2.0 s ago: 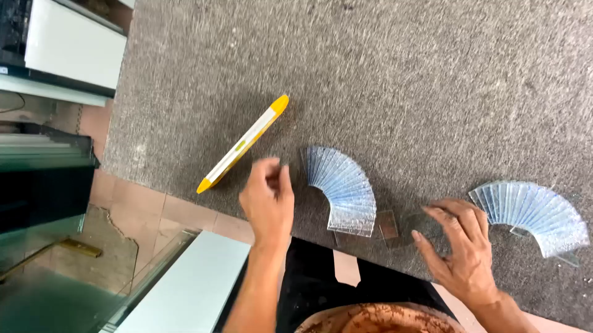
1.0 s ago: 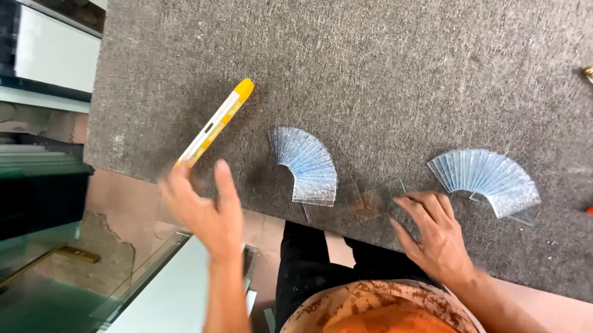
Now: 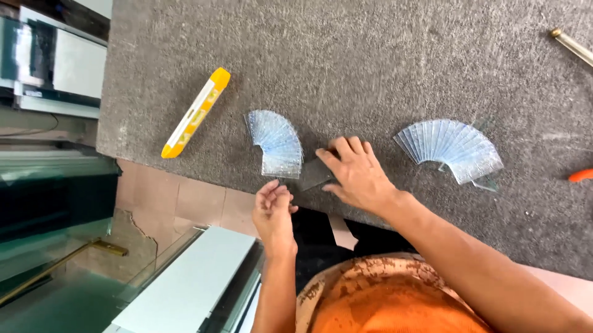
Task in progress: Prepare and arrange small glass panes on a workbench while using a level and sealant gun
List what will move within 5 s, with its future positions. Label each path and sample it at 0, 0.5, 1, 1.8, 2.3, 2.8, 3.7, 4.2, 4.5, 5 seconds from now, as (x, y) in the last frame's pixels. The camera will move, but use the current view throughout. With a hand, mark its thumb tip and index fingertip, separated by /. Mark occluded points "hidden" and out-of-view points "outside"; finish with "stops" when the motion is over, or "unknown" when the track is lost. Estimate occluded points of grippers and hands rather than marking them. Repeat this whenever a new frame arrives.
yellow spirit level: (196, 113) (196, 113) (196, 113) (196, 113) (196, 113) (196, 113) (196, 113) (196, 113) (202, 105) (285, 185)
clear rectangular glass pane: (310, 178) (303, 184) (296, 174) (301, 173) (301, 173) (301, 172) (304, 167) (294, 170) stops
left hand: (287, 193)/(277, 185) (292, 193)/(286, 189) (275, 189)/(267, 182) (283, 172)/(279, 187) (286, 170)/(279, 185) (284, 173)/(277, 186) (274, 191)/(272, 195) (195, 146)/(160, 134) (191, 133)/(186, 126) (249, 192)/(247, 184)
right hand: (328, 191)/(323, 155) (324, 176)/(322, 177) (318, 163)/(320, 166) (318, 164)/(318, 166) (318, 163)/(320, 167) (317, 161)/(317, 166) (324, 165)/(319, 147) (378, 201)/(372, 183) (383, 211)/(382, 198) (325, 186)/(322, 173)

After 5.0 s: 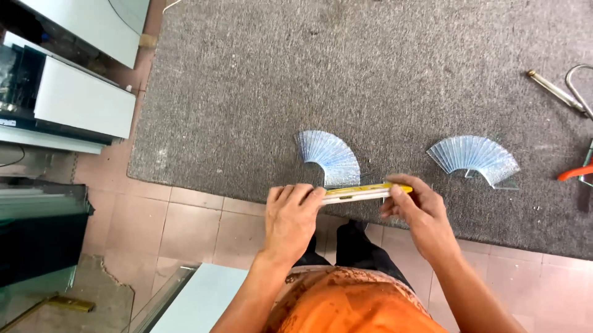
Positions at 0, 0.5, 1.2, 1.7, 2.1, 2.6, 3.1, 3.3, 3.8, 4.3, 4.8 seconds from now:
yellow spirit level: (357, 193) (406, 142) (340, 177) (341, 178) (341, 179) (341, 179) (341, 179) (341, 178) (334, 177) (384, 119) (388, 131)
left hand: (324, 202)/(322, 194) (291, 195)/(291, 194) (297, 178)/(290, 174) (297, 171)/(280, 170) (263, 215)/(255, 207) (328, 288)/(324, 283) (317, 274)/(309, 267) (308, 247)/(303, 239) (315, 212)/(310, 207) (322, 172)/(311, 174) (327, 173)/(311, 173)
right hand: (399, 190)/(387, 181) (454, 175)/(437, 171) (396, 166)/(381, 168) (406, 169)/(396, 160) (423, 212)/(425, 196) (435, 252)/(431, 233) (398, 193)/(404, 173) (377, 191)/(380, 166) (361, 182)/(360, 173) (400, 140)/(407, 135) (365, 189)/(362, 191)

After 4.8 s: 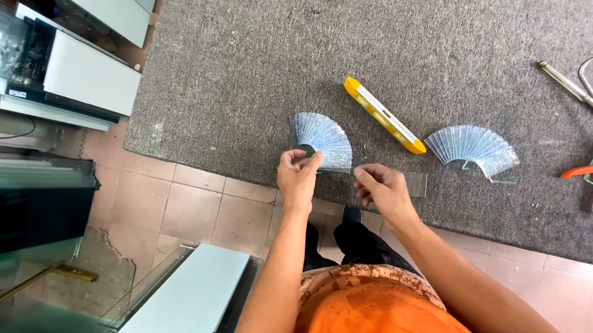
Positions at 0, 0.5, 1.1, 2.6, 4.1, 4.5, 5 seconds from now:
clear rectangular glass pane: (337, 171) (335, 169) (334, 169) hidden (393, 146) stops
small clear glass piece: hidden hidden hidden (357, 159) (350, 149) (359, 134) (360, 129)
right hand: (357, 172)/(354, 173) (348, 166)/(347, 168) (347, 165)/(347, 170) (364, 144)/(359, 135) (354, 155)/(360, 149) (373, 135)/(373, 131) (374, 128)/(370, 124)

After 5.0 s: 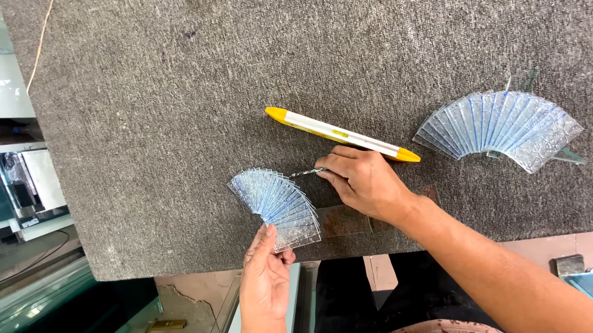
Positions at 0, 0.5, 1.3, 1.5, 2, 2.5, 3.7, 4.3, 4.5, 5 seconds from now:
fan-shaped stack of glass panes: (279, 203) (284, 202) (285, 197) (286, 197) (285, 195) (279, 194) (271, 203) (263, 206) (260, 207) (270, 207)
small clear glass piece: (307, 173) (308, 171) (313, 163) (313, 161) (311, 152) stops
left hand: (271, 231)/(267, 228) (279, 229)/(272, 222) (279, 220)/(274, 212) (268, 213)/(263, 213) (248, 204)/(251, 213) (253, 200)/(257, 206) (247, 207)/(246, 215) (259, 223)/(251, 193) (260, 222)/(250, 195) (263, 228)/(256, 198)
right hand: (319, 173)/(314, 168) (317, 174)/(313, 170) (323, 166)/(322, 159) (323, 164)/(323, 156) (302, 237)/(318, 176) (287, 247)/(305, 181) (258, 265)/(281, 192) (250, 264)/(274, 198) (249, 264)/(270, 200) (257, 279)/(283, 191)

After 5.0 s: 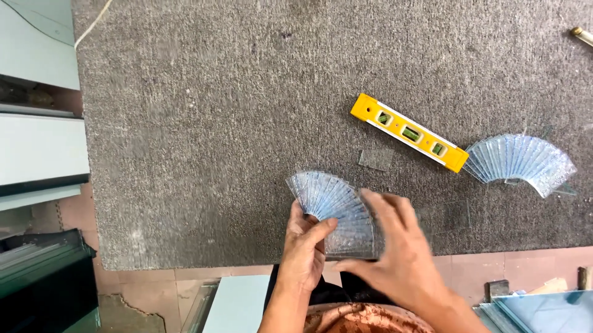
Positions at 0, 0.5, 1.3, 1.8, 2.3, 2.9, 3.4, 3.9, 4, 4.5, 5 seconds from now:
small clear glass piece: (375, 159) (379, 159) (371, 180) (371, 188) (372, 188) (371, 190) (371, 188) (371, 192) stops
left hand: (334, 223)/(315, 196) (337, 219)/(299, 183) (336, 212)/(299, 180) (339, 209)/(305, 182) (337, 209)/(303, 185) (338, 207)/(307, 184) (339, 208)/(307, 184) (337, 206)/(308, 182) (337, 206)/(307, 183) (339, 211)/(305, 185) (335, 211)/(304, 185)
right hand: (333, 270)/(364, 190) (378, 169)/(383, 146) (381, 186)/(367, 184) (377, 190)/(369, 186) (376, 190)/(370, 184) (380, 188)/(369, 183) (380, 186)/(369, 183) (381, 190)/(371, 188) (381, 190)/(370, 188) (380, 195)/(370, 192) (384, 192)/(374, 187)

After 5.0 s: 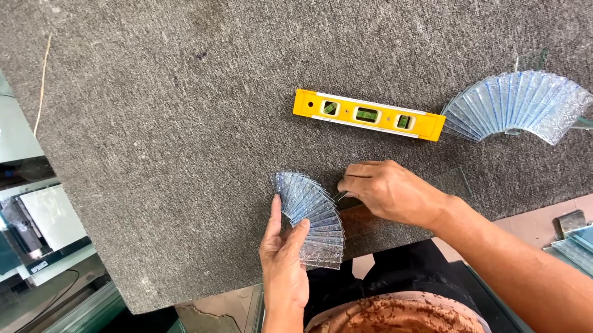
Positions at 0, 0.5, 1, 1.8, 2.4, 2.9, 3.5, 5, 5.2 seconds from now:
left hand: (306, 224)/(275, 200) (307, 225)/(277, 200) (307, 223)/(277, 199) (308, 222)/(279, 210) (310, 219)/(280, 206) (311, 218)/(281, 205) (311, 220)/(281, 205) (319, 244)/(285, 209) (317, 239)/(289, 211)
right hand: (351, 191)/(340, 188) (345, 194)/(332, 192) (344, 192)/(336, 188) (343, 196)/(335, 188) (350, 192)/(332, 188) (340, 195)/(332, 191) (331, 197)/(327, 190) (324, 198)/(327, 193) (325, 197)/(327, 193)

